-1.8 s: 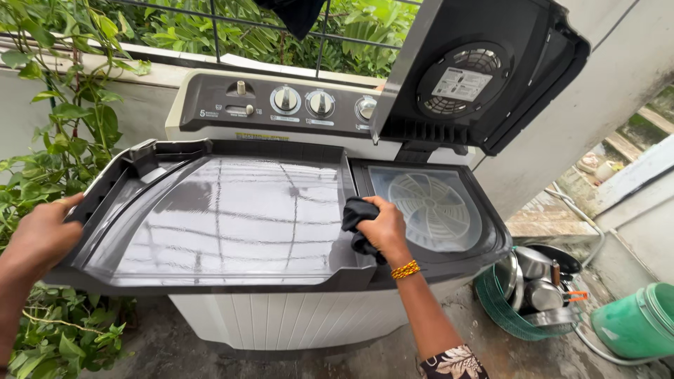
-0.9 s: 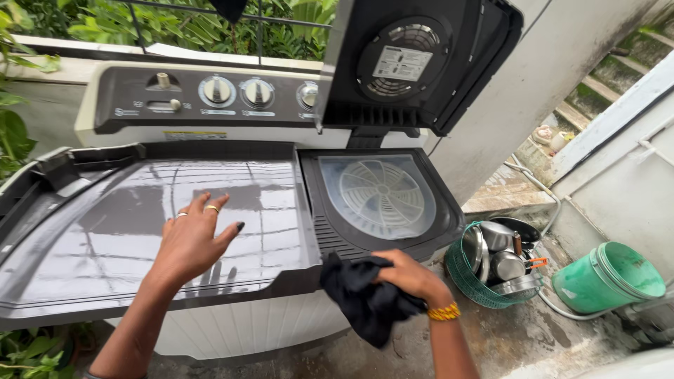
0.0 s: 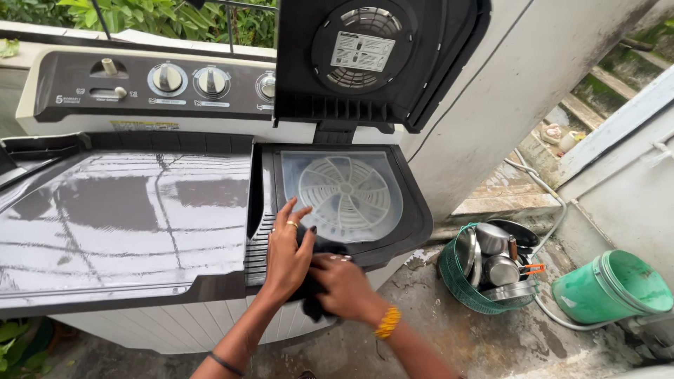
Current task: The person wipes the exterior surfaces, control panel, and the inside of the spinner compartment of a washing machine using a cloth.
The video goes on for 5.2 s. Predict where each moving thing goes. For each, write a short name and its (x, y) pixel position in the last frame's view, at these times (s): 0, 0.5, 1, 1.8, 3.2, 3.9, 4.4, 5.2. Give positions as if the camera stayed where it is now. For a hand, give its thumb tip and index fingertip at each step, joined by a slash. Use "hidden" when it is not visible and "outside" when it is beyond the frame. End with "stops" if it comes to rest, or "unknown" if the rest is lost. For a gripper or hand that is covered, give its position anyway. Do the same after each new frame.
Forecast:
black cloth: (316, 272) (356, 220) (277, 160) (64, 38) (244, 54) (140, 101) (236, 111) (202, 122)
left hand: (311, 231)/(308, 209) (340, 225)/(335, 202) (245, 190)/(236, 119) (38, 56)/(40, 27) (155, 84)/(126, 35) (147, 74)/(131, 42) (161, 90)/(139, 49) (142, 65)/(118, 34)
right hand: (319, 288)/(311, 270) (350, 256)/(347, 235) (295, 158)/(273, 127) (84, 37)/(53, 9) (240, 42)/(237, 41) (163, 106)/(139, 78) (234, 127)/(237, 109) (192, 129)/(192, 117)

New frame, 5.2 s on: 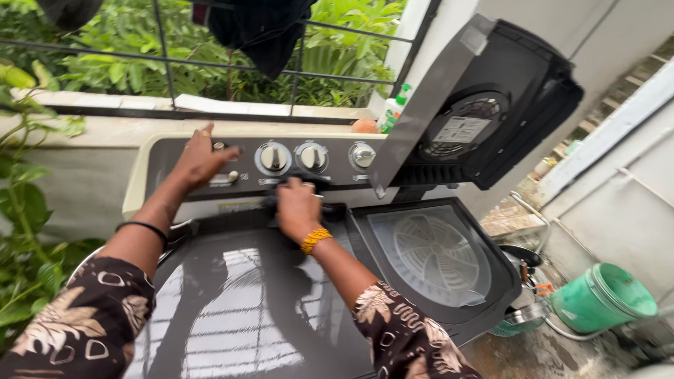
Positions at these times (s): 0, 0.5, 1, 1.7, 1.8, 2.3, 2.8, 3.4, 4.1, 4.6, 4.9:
black cloth: (295, 202) (168, 198) (323, 195) (344, 169) (336, 143) (337, 189) (333, 188) (344, 221) (403, 217) (398, 212) (439, 205)
left hand: (238, 153)/(206, 123) (134, 149)/(127, 143) (221, 141)/(215, 126) (284, 151)/(280, 133) (298, 147)/(296, 130) (298, 144)/(298, 131) (313, 158)/(312, 144) (330, 183)/(333, 174) (312, 215)/(315, 208) (341, 220)/(341, 209) (361, 231)/(352, 210)
right hand: (287, 210)/(284, 198) (184, 206)/(155, 194) (337, 206)/(322, 199) (351, 189)/(350, 160) (345, 161)/(345, 127) (344, 212)/(344, 192) (340, 214)/(332, 189) (366, 224)/(344, 200) (413, 219)/(420, 206) (407, 221)/(398, 207) (448, 209)/(446, 202)

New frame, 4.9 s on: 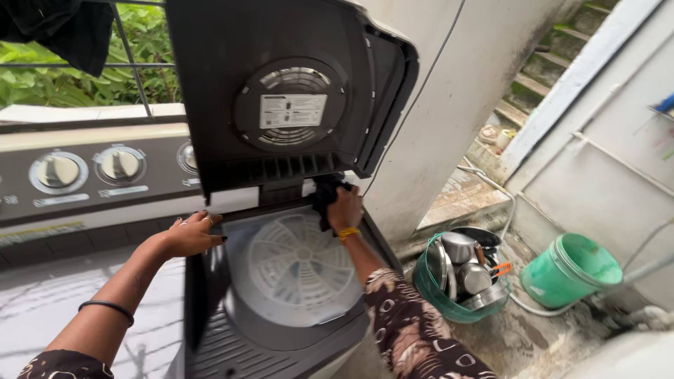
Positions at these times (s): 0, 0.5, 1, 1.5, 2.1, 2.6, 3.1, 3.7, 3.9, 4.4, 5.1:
black cloth: (329, 198) (312, 200) (332, 199) (369, 259) (236, 255) (356, 270) (376, 261) (363, 314) (386, 282) (384, 278) (338, 210)
left hand: (220, 239)/(217, 215) (249, 247)/(237, 221) (270, 240)/(257, 220) (257, 265)/(240, 246) (237, 282)/(215, 255) (272, 286)/(259, 256) (292, 287)/(284, 266) (315, 305)/(314, 289) (314, 312)/(315, 297) (324, 312)/(325, 293) (386, 254)/(362, 233)
right hand: (337, 202)/(337, 194) (324, 204)/(320, 191) (320, 220)/(322, 216) (370, 266)/(373, 249) (225, 302)/(212, 275) (387, 278)/(364, 287) (367, 285)/(354, 274) (361, 349)/(343, 329) (388, 315)/(381, 288) (366, 288)/(374, 266) (339, 208)/(339, 193)

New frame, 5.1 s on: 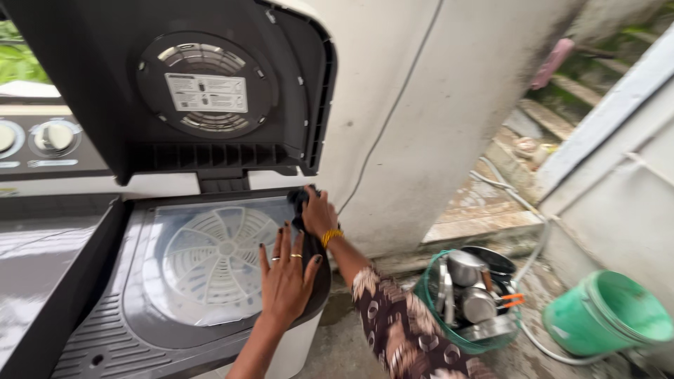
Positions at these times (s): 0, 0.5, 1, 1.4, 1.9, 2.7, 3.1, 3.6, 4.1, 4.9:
black cloth: (301, 206) (310, 229) (336, 316) (233, 343) (189, 358) (137, 363) outside outside (173, 334) (223, 341)
left hand: (318, 257)/(298, 232) (316, 256)/(293, 231) (297, 263)/(291, 244) (168, 353)/(183, 327) outside/(126, 367) outside outside outside (143, 347)/(140, 321) (158, 334)/(151, 316)
right hand: (302, 204)/(306, 189) (306, 239)/(313, 222) (332, 321)/(329, 295) outside/(197, 370) outside outside outside outside (176, 377)/(159, 347) (243, 343)/(214, 337)

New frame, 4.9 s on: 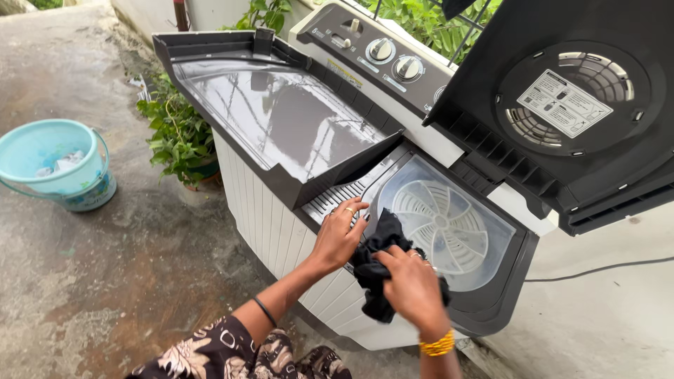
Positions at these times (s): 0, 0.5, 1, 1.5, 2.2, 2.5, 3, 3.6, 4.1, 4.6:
black cloth: (384, 263) (383, 264) (405, 255) (470, 292) (487, 259) (483, 264) (488, 244) (479, 288) (484, 281) (431, 305)
left hand: (362, 219)/(364, 206) (373, 218)/(372, 208) (377, 222)/(374, 211) (388, 230)/(384, 211) (474, 287)/(470, 262) (474, 282)/(471, 258) (501, 282)/(499, 255) (502, 282)/(500, 255) (491, 271)/(491, 252) (454, 264)/(468, 250)
right hand: (394, 278)/(381, 255) (383, 269)/(377, 241) (384, 271)/(387, 233) (472, 299)/(475, 276) (488, 243)/(510, 232) (482, 264)/(505, 250) (491, 237)/(512, 227) (496, 271)/(503, 251) (479, 276)/(481, 265) (446, 298)/(452, 248)

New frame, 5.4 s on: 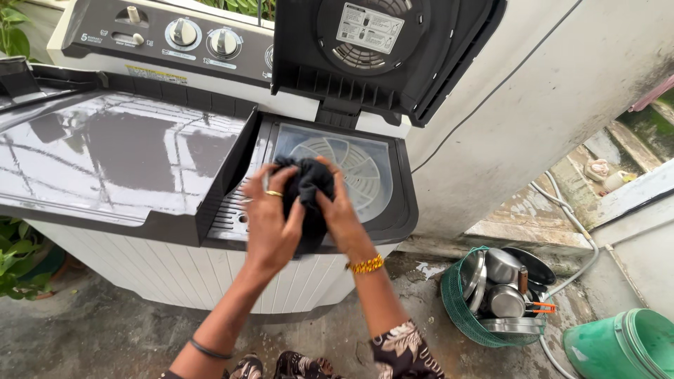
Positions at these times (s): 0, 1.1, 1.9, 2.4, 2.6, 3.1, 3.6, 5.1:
black cloth: (305, 192) (396, 231) (423, 226) (408, 193) (399, 169) (398, 161) (409, 238) (390, 227)
left hand: (299, 202)/(292, 170) (266, 200)/(268, 192) (324, 215)/(325, 203) (382, 213)/(382, 197) (394, 208)/(392, 189) (393, 202)/(386, 194) (422, 200)/(415, 181) (382, 181)/(367, 159)
right hand: (319, 186)/(315, 166) (405, 241)/(382, 224) (422, 242)/(423, 219) (419, 194)/(422, 174) (408, 166)/(407, 151) (402, 157)/(399, 147) (417, 232)/(414, 217) (397, 225)/(395, 205)

